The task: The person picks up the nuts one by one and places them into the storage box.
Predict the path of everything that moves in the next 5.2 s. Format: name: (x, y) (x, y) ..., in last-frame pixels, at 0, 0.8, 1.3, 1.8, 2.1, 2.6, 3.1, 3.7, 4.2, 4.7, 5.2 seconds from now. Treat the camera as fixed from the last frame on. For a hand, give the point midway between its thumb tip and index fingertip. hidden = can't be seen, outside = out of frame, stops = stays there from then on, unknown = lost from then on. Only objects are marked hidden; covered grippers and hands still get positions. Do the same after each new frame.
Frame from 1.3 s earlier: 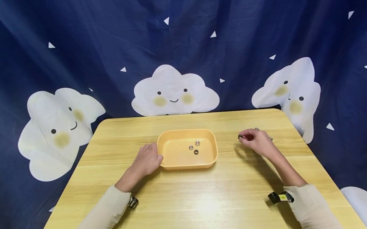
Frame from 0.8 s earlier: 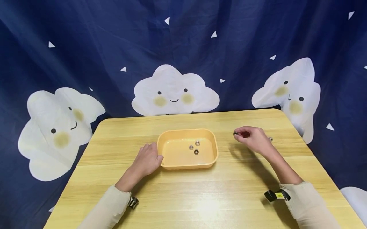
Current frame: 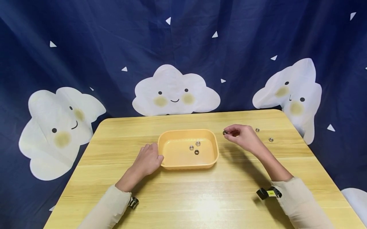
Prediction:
dark metal hex nut: (225, 133) (212, 134) (207, 136) (203, 140) (201, 141) (200, 143) (200, 145) (202, 148) stops
right hand: (225, 134) (212, 135) (207, 138) (201, 142) (200, 144) (200, 145) (199, 147) (204, 149) (204, 150) (199, 148) (198, 144)

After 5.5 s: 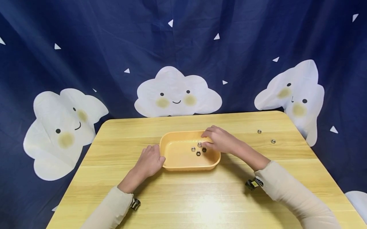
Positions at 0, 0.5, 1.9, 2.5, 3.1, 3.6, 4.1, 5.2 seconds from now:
right hand: (202, 141) (205, 138) (219, 131) (225, 129) (232, 129) (238, 129) (243, 129) (251, 131)

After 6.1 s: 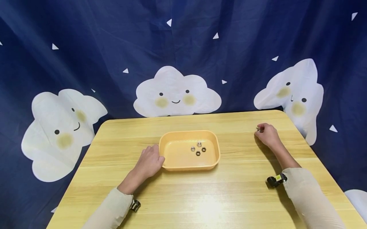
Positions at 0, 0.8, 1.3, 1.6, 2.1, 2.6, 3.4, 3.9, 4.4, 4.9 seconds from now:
silver hex nut: (259, 130) (257, 131) (256, 131) (255, 131) (253, 130) (246, 129) (235, 128) (228, 128) (219, 129) (212, 132)
right hand: (257, 130) (257, 132) (255, 134) (255, 134) (253, 131) (246, 129) (235, 129) (228, 129) (220, 131) (212, 134)

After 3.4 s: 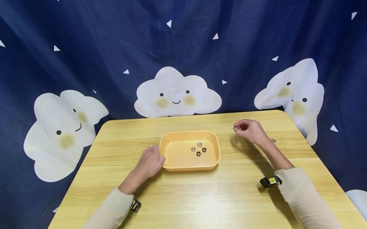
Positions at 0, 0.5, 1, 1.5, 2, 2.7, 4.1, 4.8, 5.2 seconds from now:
silver hex nut: (235, 128) (228, 128) (219, 129) (212, 132) (206, 135) (195, 144) (193, 156) stops
right hand: (235, 129) (228, 129) (220, 131) (212, 134) (205, 138) (194, 146) (192, 158) (190, 150) (198, 144)

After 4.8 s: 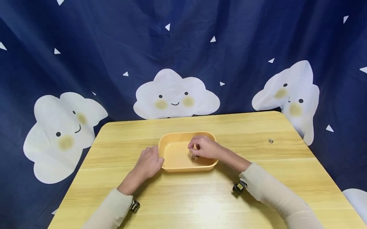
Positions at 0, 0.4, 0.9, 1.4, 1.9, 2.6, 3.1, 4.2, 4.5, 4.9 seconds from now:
right hand: (189, 151) (197, 145) (213, 140) (227, 139) (241, 137) (255, 136) (261, 137) (271, 140) stops

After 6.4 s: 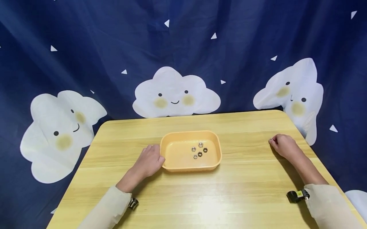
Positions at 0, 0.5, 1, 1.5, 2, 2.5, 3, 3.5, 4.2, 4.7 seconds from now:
silver hex nut: (271, 140) (270, 139) (265, 138) (262, 134) (255, 133) (245, 133) (236, 133) (228, 133) (220, 133) (216, 135)
right hand: (272, 142) (270, 141) (265, 140) (263, 135) (256, 135) (246, 134) (236, 135) (228, 134) (220, 135) (214, 137)

